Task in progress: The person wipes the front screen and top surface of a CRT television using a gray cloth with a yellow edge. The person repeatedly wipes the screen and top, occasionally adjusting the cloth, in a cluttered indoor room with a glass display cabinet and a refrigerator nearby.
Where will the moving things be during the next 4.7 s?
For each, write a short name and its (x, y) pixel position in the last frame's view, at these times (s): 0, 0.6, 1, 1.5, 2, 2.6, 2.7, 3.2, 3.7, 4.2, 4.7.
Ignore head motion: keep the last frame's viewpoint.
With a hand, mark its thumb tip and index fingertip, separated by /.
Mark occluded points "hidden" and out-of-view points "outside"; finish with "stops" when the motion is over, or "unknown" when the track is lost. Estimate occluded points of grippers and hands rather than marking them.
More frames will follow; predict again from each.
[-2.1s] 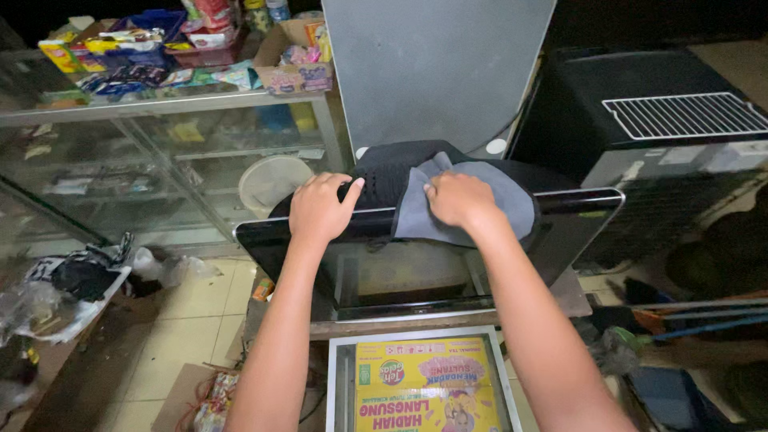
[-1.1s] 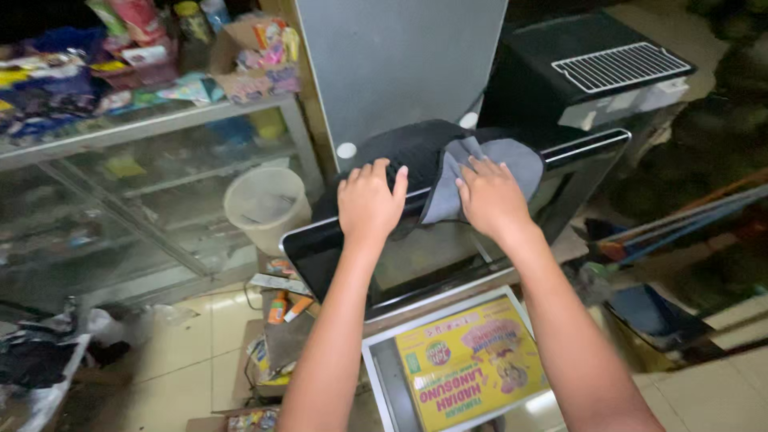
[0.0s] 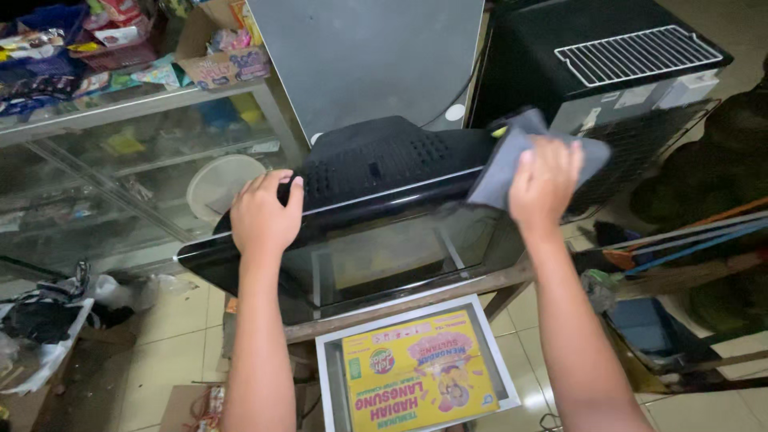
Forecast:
gray cloth with yellow edge: (535, 162) (518, 168) (413, 187) (382, 200) (455, 224) (441, 234) (472, 230) (384, 249) (376, 275) (374, 265) (405, 245)
left hand: (297, 180)/(290, 178) (307, 178)/(299, 177) (313, 194)/(305, 182) (312, 252)/(294, 209) (415, 179)/(401, 141) (363, 186)/(346, 145) (322, 193)/(308, 152) (323, 192)/(308, 164) (319, 203)/(307, 177) (311, 211)/(307, 193) (300, 209)/(296, 189)
right hand: (521, 157)/(528, 144) (501, 164)/(507, 147) (396, 193)/(402, 171) (366, 219)/(367, 195) (450, 224)/(465, 205) (425, 241)/(443, 217) (457, 229)/(476, 209) (374, 247)/(399, 227) (362, 274)/(390, 258) (353, 270)/(383, 253) (382, 257)/(412, 233)

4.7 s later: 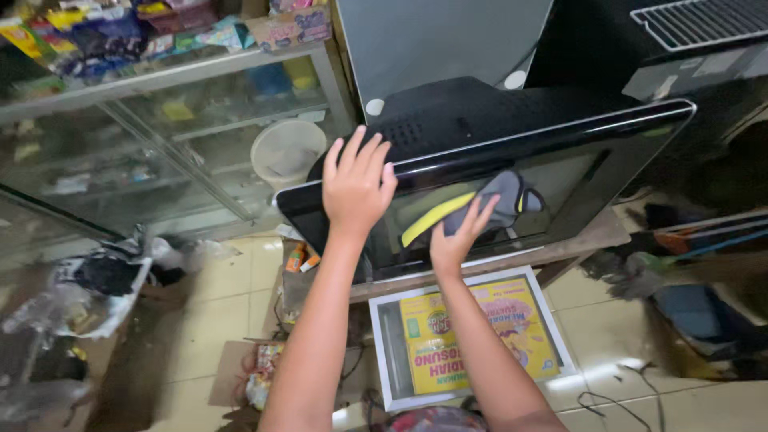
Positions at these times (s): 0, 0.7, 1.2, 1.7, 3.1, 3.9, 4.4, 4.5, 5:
gray cloth with yellow edge: (475, 210) (537, 195) (485, 214) (435, 237) (491, 206) (463, 232) (483, 220) (518, 213) (531, 218)
left hand: (387, 167)/(384, 145) (380, 164)/(379, 148) (387, 170)/(382, 154) (389, 179)/(383, 157) (366, 201)/(348, 172) (359, 204)/(354, 175) (357, 204)/(351, 177) (355, 205)/(347, 177) (353, 200)/(343, 175)
right hand: (448, 222)/(485, 197) (521, 188)/(568, 177) (467, 209)/(513, 197) (432, 238)/(456, 219) (450, 201)/(488, 187) (465, 212)/(493, 205) (472, 206)/(507, 198) (525, 191)/(552, 189) (538, 197)/(560, 195)

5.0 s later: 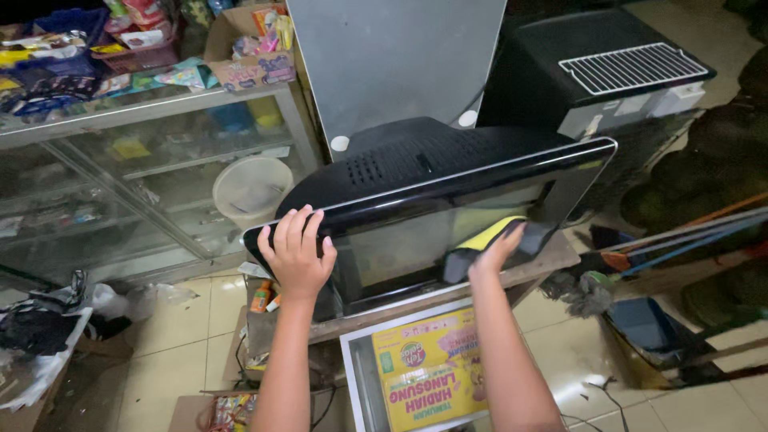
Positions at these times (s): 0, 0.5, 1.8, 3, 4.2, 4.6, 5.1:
gray cloth with yellow edge: (494, 244) (471, 244) (453, 235) (417, 245) (425, 257) (434, 240) (452, 243)
left hand: (327, 236)/(317, 213) (331, 235)/(322, 210) (332, 239)/(323, 214) (330, 239)/(317, 213) (338, 257)/(325, 220) (331, 251)/(321, 222) (326, 248)/(315, 223)
right hand: (499, 224)/(518, 221) (475, 227)/(496, 222) (426, 233)/(458, 220) (398, 251)/(426, 227) (418, 251)/(454, 244) (414, 251)/(443, 229) (428, 248)/(464, 232)

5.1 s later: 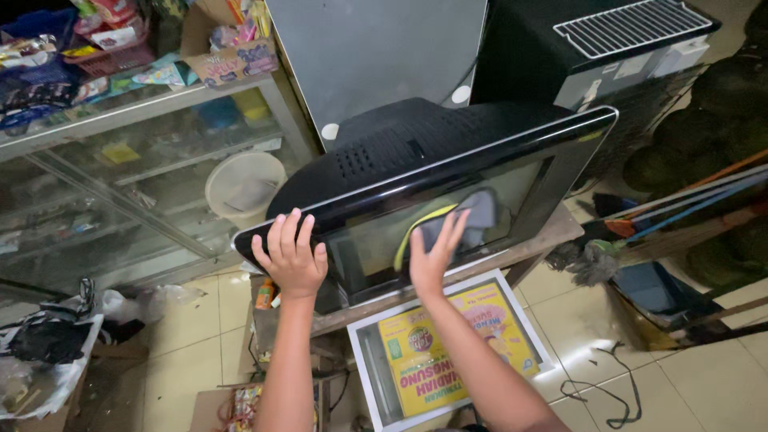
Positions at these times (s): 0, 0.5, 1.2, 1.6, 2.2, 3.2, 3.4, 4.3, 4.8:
gray cloth with yellow edge: (449, 228) (429, 227) (431, 241) (403, 242) (472, 224) (436, 233) (483, 213) (442, 231) (450, 226)
left hand: (321, 241)/(307, 217) (324, 238)/(312, 212) (335, 240)/(322, 209) (331, 241)/(321, 210) (326, 230)/(313, 212) (330, 234)/(313, 212) (324, 239)/(317, 217) stops
right hand: (425, 234)/(460, 216) (402, 234)/(436, 216) (426, 225)/(456, 217) (391, 241)/(421, 224) (474, 208)/(501, 200) (424, 229)/(455, 210) (463, 204)/(494, 195) (432, 226)/(466, 214) (442, 226)/(472, 206)

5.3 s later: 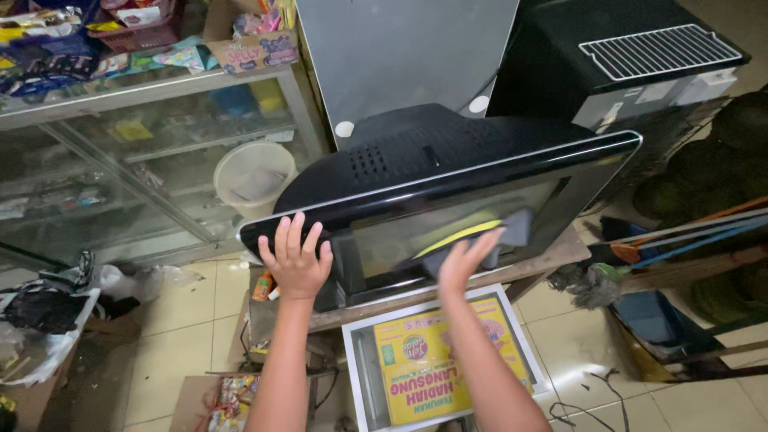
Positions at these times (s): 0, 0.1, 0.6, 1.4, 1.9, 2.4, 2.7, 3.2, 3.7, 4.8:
gray cloth with yellow edge: (475, 242) (497, 237) (460, 250) (413, 237) (451, 232) (451, 236) (490, 233) (424, 254) (418, 241) (459, 230)
left hand: (325, 240)/(316, 224) (325, 240)/(316, 224) (330, 241)/(323, 222) (334, 242)/(325, 220) (329, 239)/(319, 223) (329, 239)/(313, 224) (337, 241)/(322, 220) (336, 243)/(326, 215) (337, 246)/(326, 214) (326, 230)/(317, 207)
right hand: (467, 238)/(503, 226) (493, 223)/(519, 222) (465, 231)/(484, 227) (393, 243)/(419, 226) (429, 236)/(451, 214) (428, 250)/(457, 226) (483, 213)/(511, 209) (426, 234)/(453, 230) (405, 232)/(437, 225) (444, 229)/(471, 210)

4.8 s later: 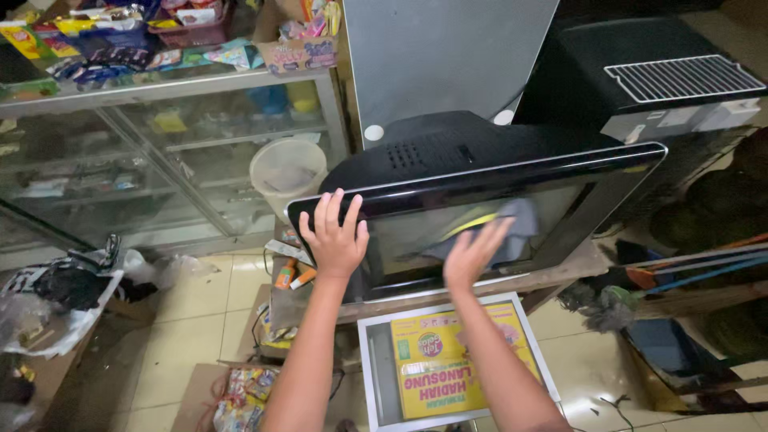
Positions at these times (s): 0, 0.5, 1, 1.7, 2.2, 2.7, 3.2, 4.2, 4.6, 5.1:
gray cloth with yellow edge: (485, 234) (437, 249) (435, 245) (508, 241) (473, 240) (466, 242) (482, 239) (440, 239) (478, 227) (520, 225)
right hand: (470, 232)/(498, 216) (426, 248)/(454, 231) (421, 249)/(444, 230) (506, 234)/(539, 226) (468, 230)/(501, 216) (455, 234)/(486, 223) (463, 239)/(495, 223) (415, 244)/(446, 226) (450, 224)/(488, 216) (489, 222)/(524, 211)

